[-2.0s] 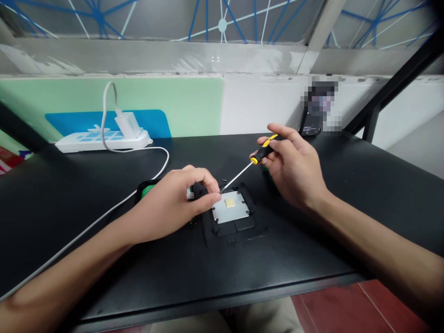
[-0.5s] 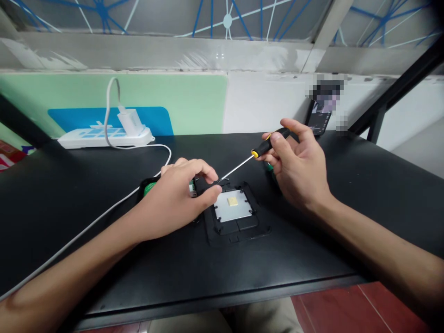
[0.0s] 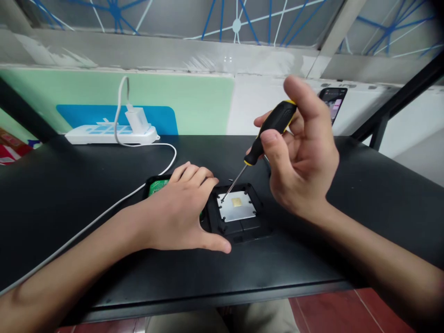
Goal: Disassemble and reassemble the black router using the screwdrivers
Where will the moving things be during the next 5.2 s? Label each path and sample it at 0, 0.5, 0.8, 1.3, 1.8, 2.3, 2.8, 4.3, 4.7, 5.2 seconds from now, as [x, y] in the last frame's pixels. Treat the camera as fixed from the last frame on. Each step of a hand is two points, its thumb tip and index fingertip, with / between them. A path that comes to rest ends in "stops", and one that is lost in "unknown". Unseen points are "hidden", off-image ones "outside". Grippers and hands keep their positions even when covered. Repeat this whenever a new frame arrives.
black and yellow screwdriver: [255, 153] [241, 163] [238, 164] [242, 163] [242, 164] [243, 163] [242, 163] [233, 165] [239, 166] [240, 167]
right hand: [265, 134]/[281, 86] [247, 146]/[259, 91] [246, 148]/[257, 98] [251, 150]/[262, 101] [248, 154]/[260, 104] [249, 153]/[258, 106] [248, 151]/[256, 109] [229, 163]/[226, 109] [236, 163]/[236, 115] [252, 152]/[242, 111]

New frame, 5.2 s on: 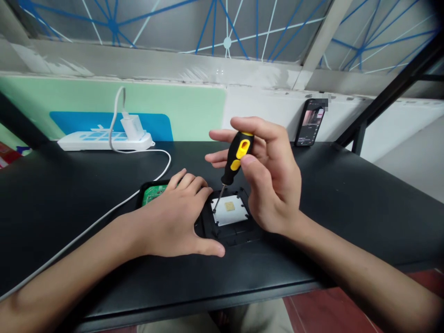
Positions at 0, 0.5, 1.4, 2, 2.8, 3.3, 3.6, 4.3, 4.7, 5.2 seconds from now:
right hand: [240, 159]/[230, 124] [222, 169]/[228, 133] [245, 155]/[240, 115] [244, 161]/[233, 120] [236, 169]/[235, 115] [237, 170]/[230, 131] [231, 165]/[230, 122] [228, 169]/[231, 127] [244, 164]/[237, 115] [242, 168]/[231, 128]

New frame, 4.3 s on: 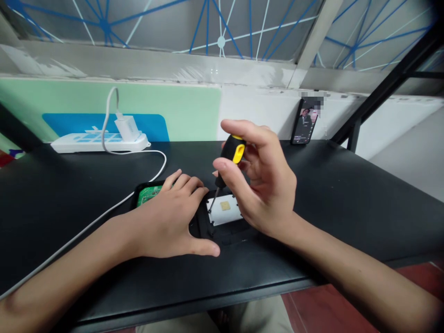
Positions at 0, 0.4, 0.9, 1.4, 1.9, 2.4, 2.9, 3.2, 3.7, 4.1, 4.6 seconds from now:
right hand: [219, 168]/[219, 126] [235, 163]/[225, 114] [233, 167]/[219, 127] [216, 172]/[220, 124] [230, 167]/[220, 116] [214, 178]/[218, 135] [216, 175]/[218, 131] [232, 170]/[219, 127] [220, 173]/[215, 131] [224, 172]/[215, 134] [220, 173]/[216, 131]

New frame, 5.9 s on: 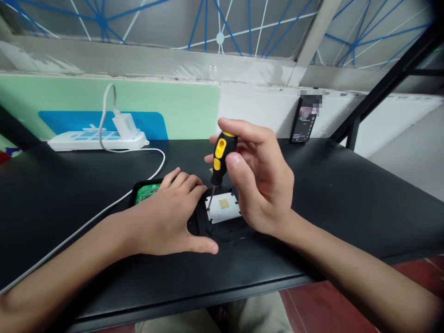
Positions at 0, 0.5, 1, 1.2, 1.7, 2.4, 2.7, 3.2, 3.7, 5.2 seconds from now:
black and yellow screwdriver: [218, 175] [219, 176] [219, 175] [220, 174] [219, 175] [219, 176] [219, 176] [218, 176] [219, 176] [237, 157]
left hand: [220, 247]/[209, 197] [219, 247]/[210, 197] [220, 246]/[212, 197] [220, 246]/[212, 197] [220, 246]/[212, 196] [218, 246]/[208, 197] [219, 246]/[209, 196] [219, 248]/[207, 198] [219, 247]/[208, 197] [214, 259]/[213, 199]
right hand: [231, 161]/[219, 123] [211, 173]/[213, 133] [214, 170]/[215, 128] [220, 169]/[219, 128] [213, 169]/[214, 132] [209, 170]/[212, 137] [210, 166]/[214, 135] [211, 169]/[207, 134] [210, 168]/[211, 135] [235, 151]/[239, 118]

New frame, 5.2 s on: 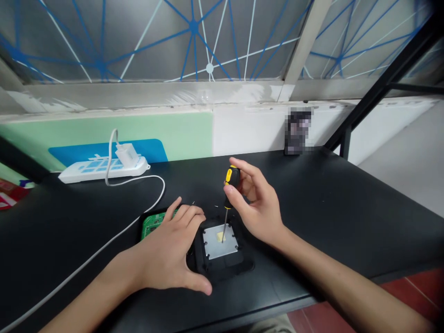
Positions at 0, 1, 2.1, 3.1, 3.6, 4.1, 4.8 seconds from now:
black and yellow screwdriver: [229, 196] [243, 194] [241, 194] [242, 194] [243, 194] [247, 195] [255, 197]
green circuit board: [155, 227] [155, 227] [155, 227] [161, 244] [174, 254] [202, 245] [201, 244]
black router case shell: [147, 224] [147, 224] [147, 224] [157, 248] [171, 258] [200, 249] [199, 249]
black router cover with metal plate: [222, 247] [222, 247] [222, 247] [222, 247] [232, 248] [255, 244] [244, 246]
left hand: [214, 287]/[212, 225] [210, 290]/[211, 223] [203, 298]/[205, 219] [146, 272]/[149, 210] [158, 291]/[162, 219] [193, 283]/[193, 211] [192, 288]/[192, 214]
right hand: [228, 190]/[229, 161] [233, 189]/[228, 175] [232, 192]/[233, 178] [231, 189]/[233, 174] [229, 189]/[231, 173] [224, 191]/[223, 178] [230, 280]/[219, 232]

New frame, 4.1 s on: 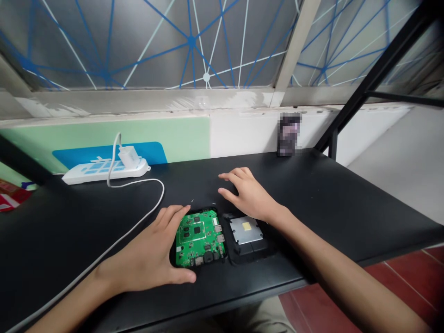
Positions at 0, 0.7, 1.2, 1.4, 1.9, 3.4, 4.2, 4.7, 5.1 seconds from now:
green circuit board: [200, 238] [199, 236] [200, 236] [199, 236] [199, 233] [201, 212] [204, 204] stops
black router cover with metal plate: [248, 235] [238, 238] stops
left hand: [191, 274]/[191, 209] [191, 278]/[191, 211] [184, 271]/[190, 211] [184, 270]/[190, 211] [184, 269]/[188, 208] [190, 280]/[177, 197] [189, 231]/[188, 182] [189, 227]/[193, 181] [189, 227]/[187, 182]
right hand: [220, 189]/[219, 177] [225, 268]/[215, 226] [223, 268]/[218, 233] [223, 267]/[217, 232] [222, 263]/[217, 228] [225, 222]/[218, 181] [227, 217]/[223, 171] [226, 218]/[224, 173] [222, 224]/[214, 181]

